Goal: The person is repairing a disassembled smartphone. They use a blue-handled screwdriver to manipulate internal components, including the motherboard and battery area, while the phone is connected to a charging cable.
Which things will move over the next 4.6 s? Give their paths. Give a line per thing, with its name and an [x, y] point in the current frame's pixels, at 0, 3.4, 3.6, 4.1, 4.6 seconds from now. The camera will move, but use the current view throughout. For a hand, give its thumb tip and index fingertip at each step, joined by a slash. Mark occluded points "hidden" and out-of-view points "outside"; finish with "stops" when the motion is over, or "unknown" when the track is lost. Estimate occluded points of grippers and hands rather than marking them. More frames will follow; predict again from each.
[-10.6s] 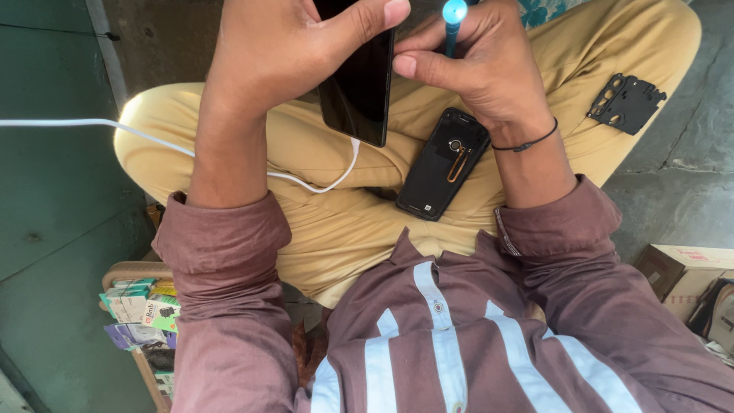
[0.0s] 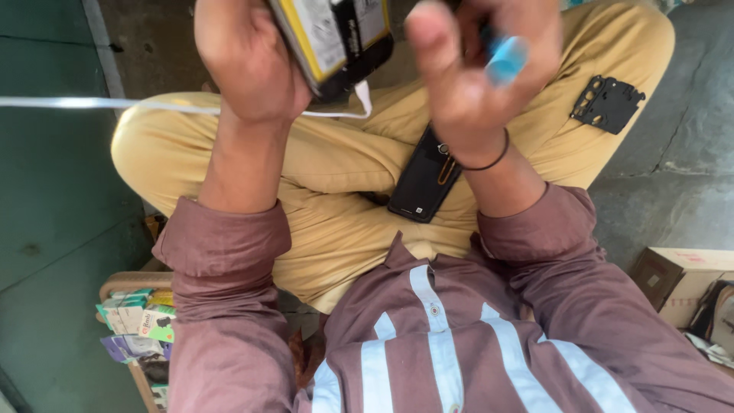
opened black smartphone: hidden [358, 36] [361, 36] [363, 37] [375, 34]
blue-handled screwdriver: [499, 52] [449, 36] [452, 34] [458, 32] [465, 29]
white charging cable: hidden [248, 155] [250, 154] [253, 152] [193, 142]
right hand: [410, 14]/[456, 14] [382, 47]/[413, 65] [384, 45]/[408, 62] [390, 45]/[414, 58] [395, 44]/[416, 56]

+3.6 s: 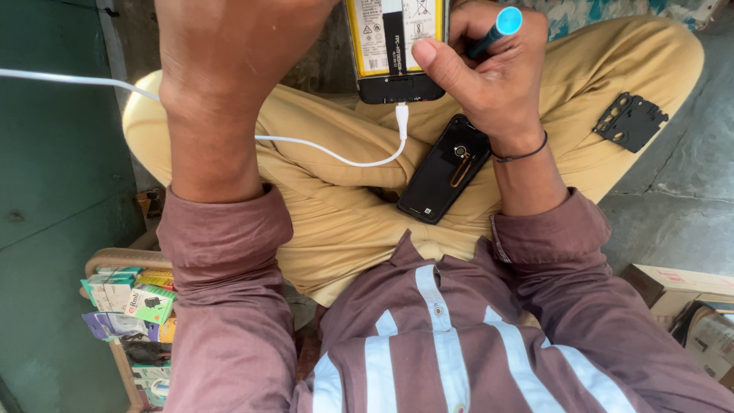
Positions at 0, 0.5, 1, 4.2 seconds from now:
opened black smartphone: [397, 29] [399, 30] [413, 29] [414, 34]
blue-handled screwdriver: [490, 38] [497, 36] [505, 34] [512, 54]
white charging cable: [270, 138] [273, 136] [213, 119] [215, 123]
right hand: [420, 41]/[441, 61] [426, 42]/[448, 58] [432, 41]/[450, 56] [442, 67]/[449, 70]

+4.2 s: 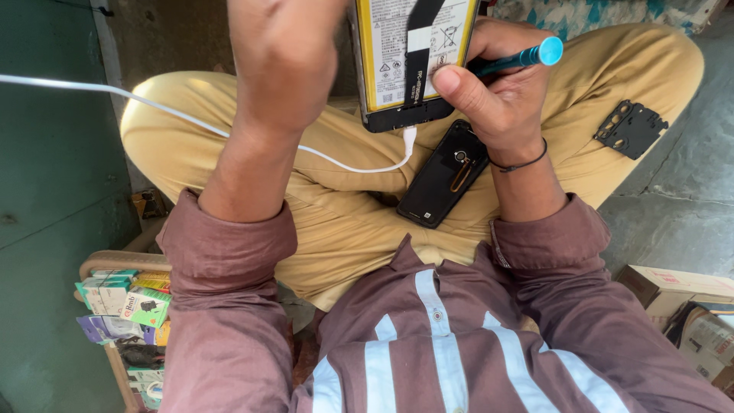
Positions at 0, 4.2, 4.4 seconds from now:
opened black smartphone: [413, 40] [409, 21] [405, 16]
blue-handled screwdriver: [510, 61] [498, 78] [497, 90]
left hand: outside/[347, 16] outside outside
right hand: [441, 74]/[448, 76] [432, 90]/[441, 79] [428, 104]/[441, 96]

